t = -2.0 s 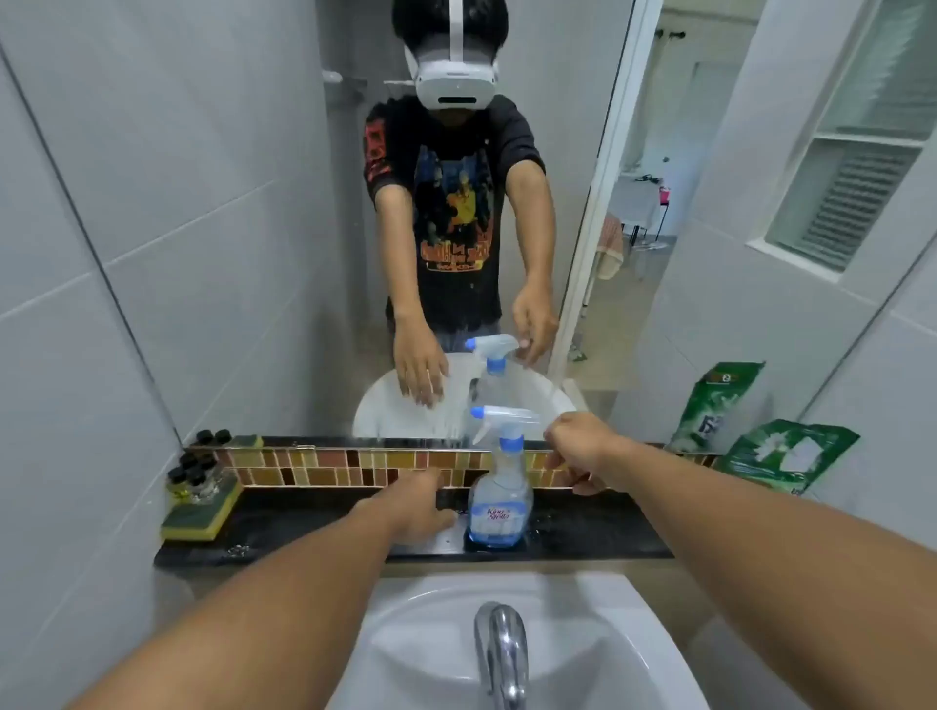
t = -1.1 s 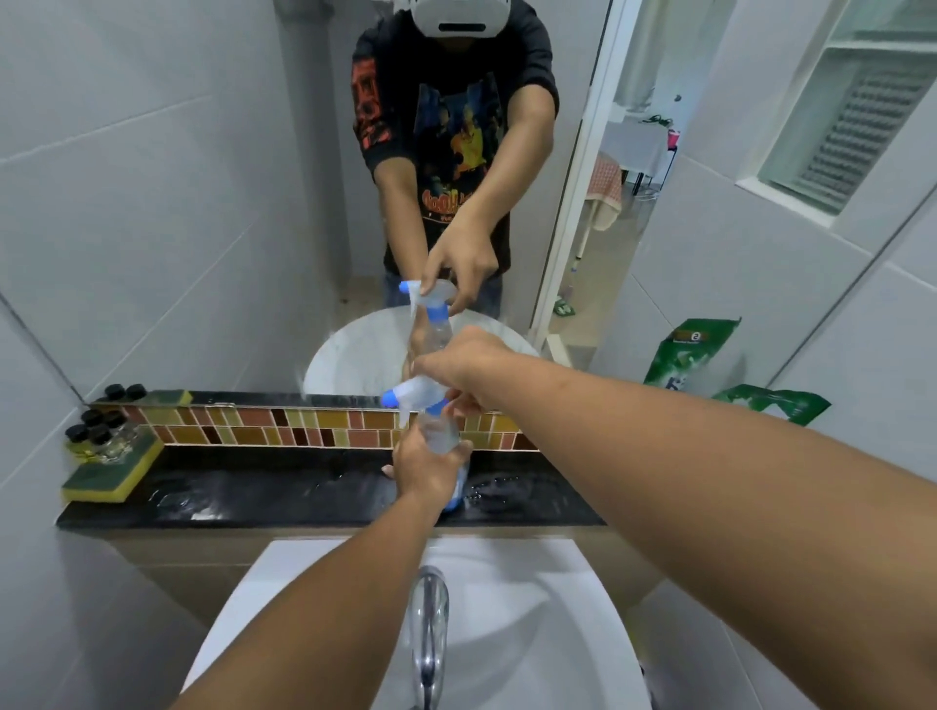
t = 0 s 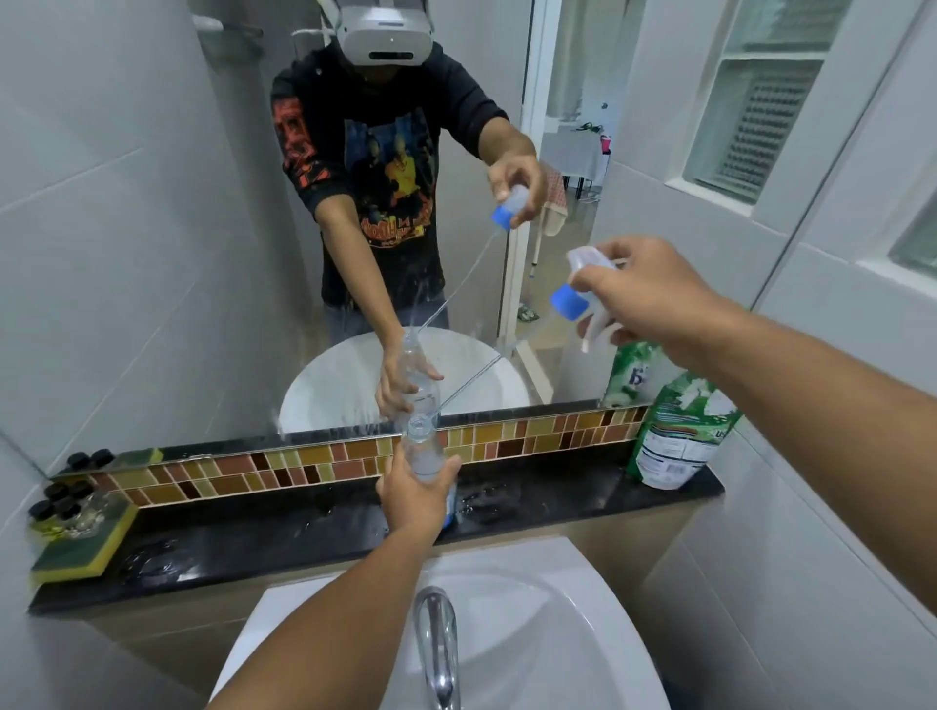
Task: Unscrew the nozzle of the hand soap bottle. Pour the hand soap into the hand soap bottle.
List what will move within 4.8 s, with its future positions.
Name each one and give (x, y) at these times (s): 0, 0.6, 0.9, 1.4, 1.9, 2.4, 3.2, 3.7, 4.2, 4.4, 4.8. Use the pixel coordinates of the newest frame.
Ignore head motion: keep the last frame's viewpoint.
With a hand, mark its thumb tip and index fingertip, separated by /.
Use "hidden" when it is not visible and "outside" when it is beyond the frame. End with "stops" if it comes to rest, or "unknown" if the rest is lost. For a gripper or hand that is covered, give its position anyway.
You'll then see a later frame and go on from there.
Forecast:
white and blue spray nozzle: (589, 285) (588, 482) (533, 490) (515, 488) stops
green soap refill pouch: (685, 432) (685, 432) (685, 432) (685, 432) (685, 432) (685, 432) (685, 432) (712, 421) (681, 427) (650, 427) (563, 415)
left hand: (459, 452)/(411, 438) (457, 453)/(405, 442) (457, 453)/(399, 441) (457, 454)/(407, 437) (459, 486)/(404, 454) (448, 569)/(394, 548) (633, 471)/(605, 462) (660, 445)/(647, 437) (633, 449)/(615, 451) (607, 444)/(595, 457) (537, 427)/(523, 446)
right hand: (577, 276)/(574, 270) (585, 471)/(583, 467) (536, 488)/(534, 498) (527, 485)/(525, 493) (582, 530)/(586, 511) (635, 543)/(642, 521) (706, 488)/(719, 469) (690, 460)/(692, 443) (685, 459)/(674, 457) (659, 454)/(649, 453) (593, 432)/(583, 427)

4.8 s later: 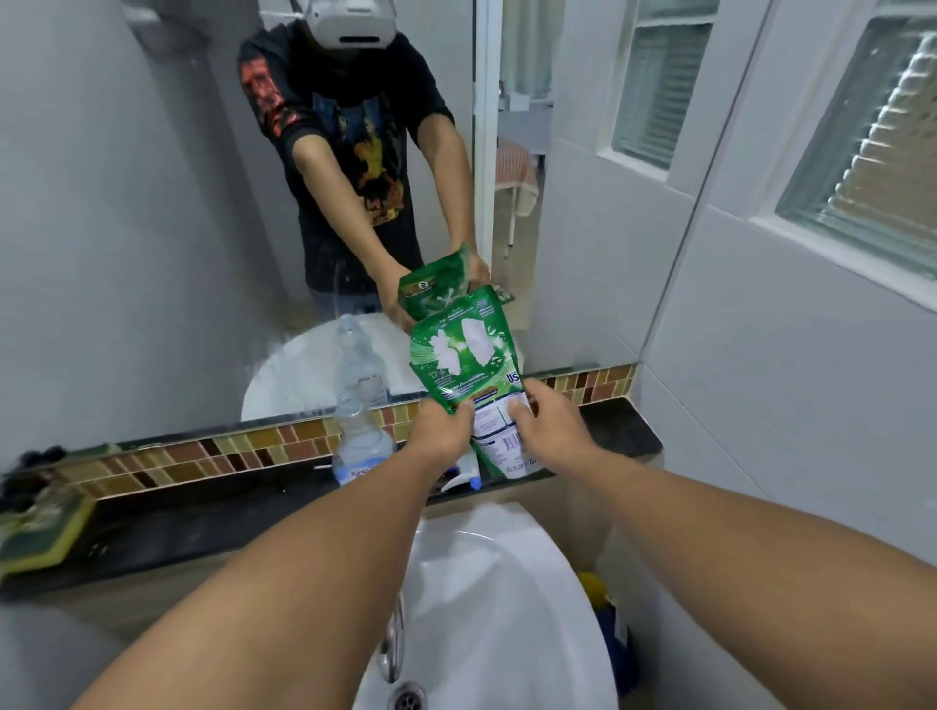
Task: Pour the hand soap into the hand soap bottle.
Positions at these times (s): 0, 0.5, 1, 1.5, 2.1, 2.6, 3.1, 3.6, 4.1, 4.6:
green soap refill pouch: (474, 381) (419, 375) (410, 368) (406, 360) (404, 355) (403, 353) (404, 345) (431, 375) (538, 412) (615, 388)
left hand: (466, 396)/(458, 416) (411, 388)/(420, 408) (400, 384)/(421, 405) (403, 377)/(418, 397) (400, 373)/(414, 395) (402, 370)/(419, 396) (402, 365)/(416, 390) (411, 387)/(422, 406) (506, 406)/(505, 417) (580, 379)/(577, 388)
right hand: (513, 396)/(507, 393) (472, 382)/(474, 390) (465, 364)/(473, 374) (472, 348)/(462, 354) (474, 334)/(451, 334) (470, 329)/(448, 327) (475, 327)/(453, 325) (478, 385)/(479, 396) (569, 439)/(571, 445) (635, 413)/(632, 413)

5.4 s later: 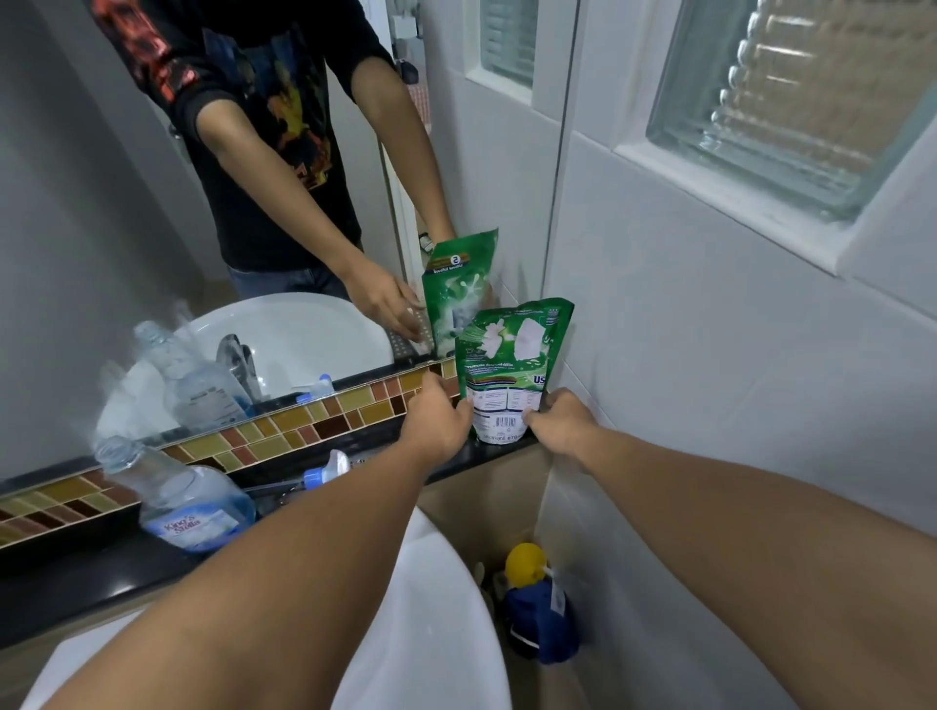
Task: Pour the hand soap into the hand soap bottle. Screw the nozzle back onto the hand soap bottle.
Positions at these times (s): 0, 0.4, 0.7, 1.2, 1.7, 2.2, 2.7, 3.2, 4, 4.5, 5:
clear spray bottle with blue label: (187, 502) (187, 502) (187, 502) (187, 502) (187, 502) (189, 508) (204, 502) stops
white and blue spray nozzle: (332, 468) (332, 468) (332, 468) (331, 479) (332, 477) (347, 471) (346, 474) (404, 456) (403, 413) (400, 398) (333, 304)
green soap refill pouch: (508, 369) (463, 389) stops
left hand: (467, 398)/(446, 388) (402, 473)/(383, 459) (313, 529)/(303, 503) (160, 595)/(162, 558) (134, 563)/(112, 526) (187, 465)/(156, 453) (209, 462)/(193, 452) (216, 471)/(201, 454) stops
right hand: (525, 412)/(537, 405) (482, 454)/(500, 444) (411, 478)/(435, 456) (282, 515)/(306, 463) (278, 515)/(295, 471) (314, 489)/(318, 464) (317, 488)/(322, 459) (368, 473)/(376, 448) (347, 439)/(357, 398) (338, 426)/(345, 386) (269, 350)/(253, 316)

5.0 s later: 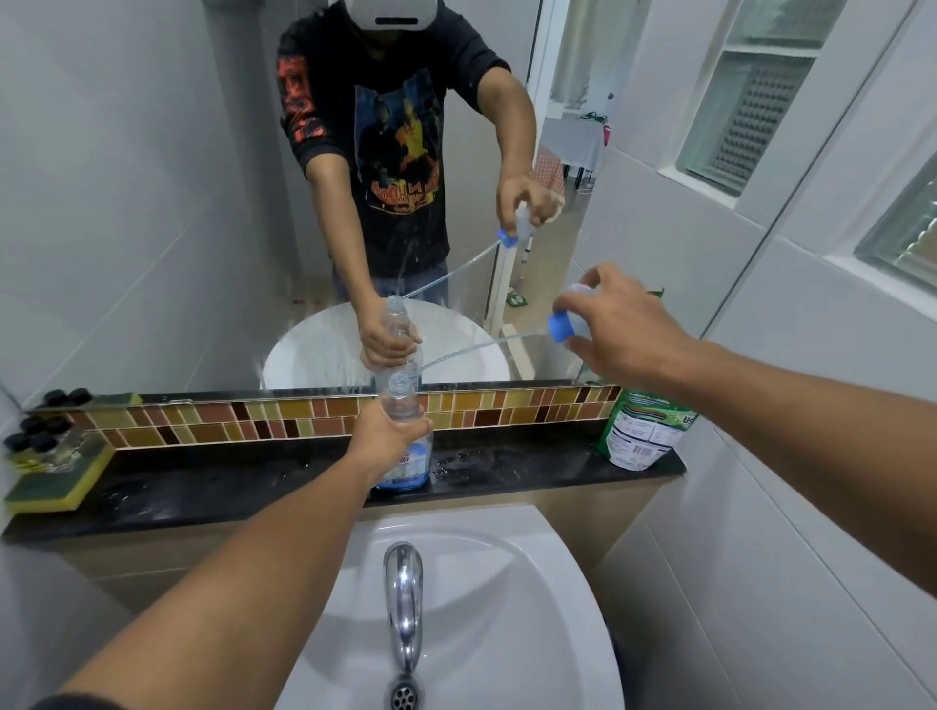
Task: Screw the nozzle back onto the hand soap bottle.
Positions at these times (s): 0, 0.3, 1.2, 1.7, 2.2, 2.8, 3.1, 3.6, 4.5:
white and blue spray nozzle: (572, 316) (470, 300) (389, 360) (399, 386) (401, 374) (384, 355) (398, 363) stops
left hand: (433, 423)/(418, 406) (433, 423)/(418, 407) (422, 421)/(409, 408) (410, 430)/(401, 406) (432, 422)/(417, 411) (425, 426)/(414, 407) (422, 425)/(415, 416) (434, 422)/(417, 408) (437, 419)/(415, 403)
right hand: (565, 335)/(556, 310) (474, 324)/(453, 299) (406, 382)/(384, 366) (392, 375)/(388, 356) (422, 379)/(365, 356) (387, 388)/(404, 366) (344, 349)/(410, 373) (410, 385)/(384, 372) (382, 301)/(407, 314)

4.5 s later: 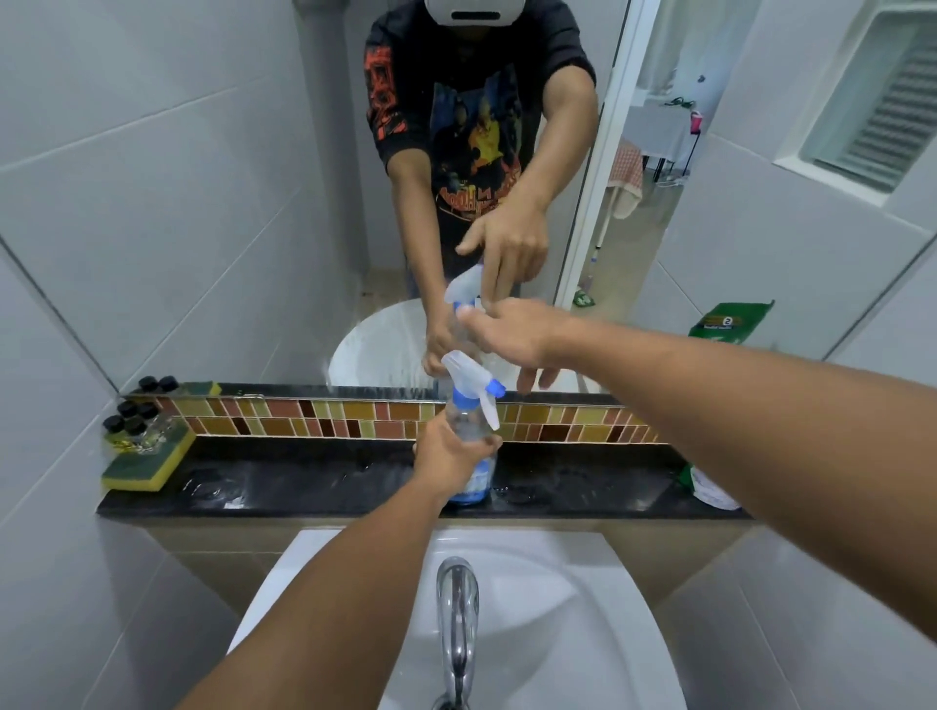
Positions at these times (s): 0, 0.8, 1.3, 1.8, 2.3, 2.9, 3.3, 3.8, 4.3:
right hand: (453, 311)/(477, 323) (459, 414)/(479, 382) (421, 339)/(457, 339) (480, 397)/(453, 374) (455, 407)/(478, 383) (477, 399)/(474, 360) (480, 399)/(501, 401) (504, 395)/(444, 354) (460, 400)/(472, 357)

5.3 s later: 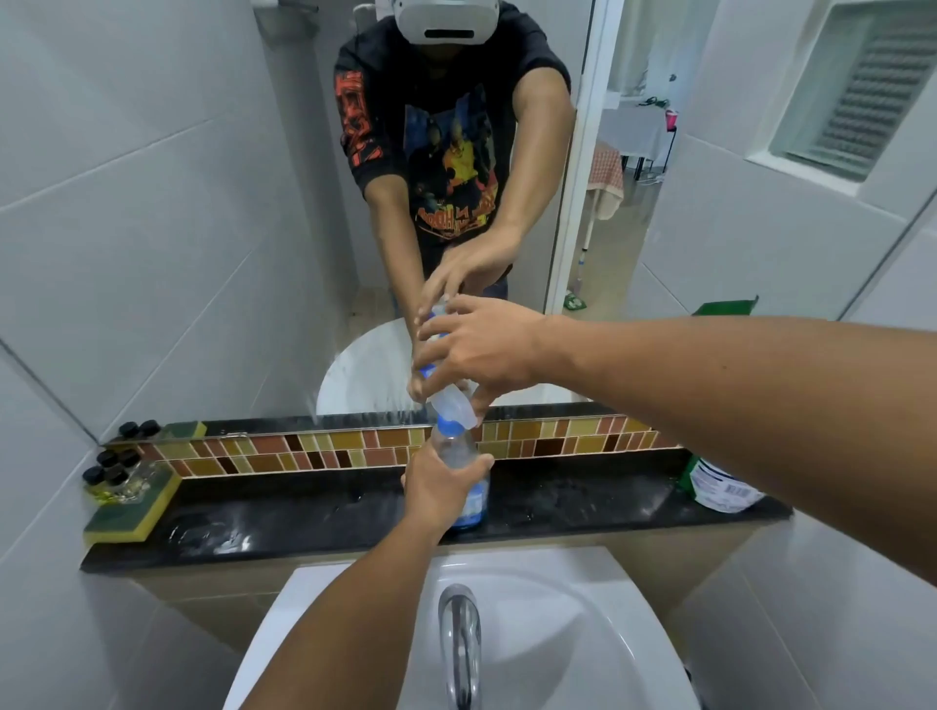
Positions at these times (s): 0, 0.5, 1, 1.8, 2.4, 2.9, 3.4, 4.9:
clear spray bottle with blue label: (461, 482) (461, 481) (462, 480) (461, 482) (460, 482) (453, 483) (408, 485) (168, 496)
white and blue spray nozzle: (452, 405) (447, 404) (450, 404) (452, 404) (454, 402) (450, 405) (404, 398) (151, 410)
left hand: (490, 449)/(464, 437) (491, 456)/(469, 448) (492, 452)/(465, 444) (492, 454)/(465, 444) (500, 464)/(468, 440) (447, 524)/(441, 476) (402, 517)/(398, 473) (147, 530)/(139, 494)
right hand: (464, 417)/(416, 391) (429, 422)/(470, 397) (445, 434)/(470, 409) (449, 433)/(468, 419) (492, 481)/(488, 422) (474, 514)/(472, 471) (416, 514)/(422, 477) (163, 528)/(193, 489)

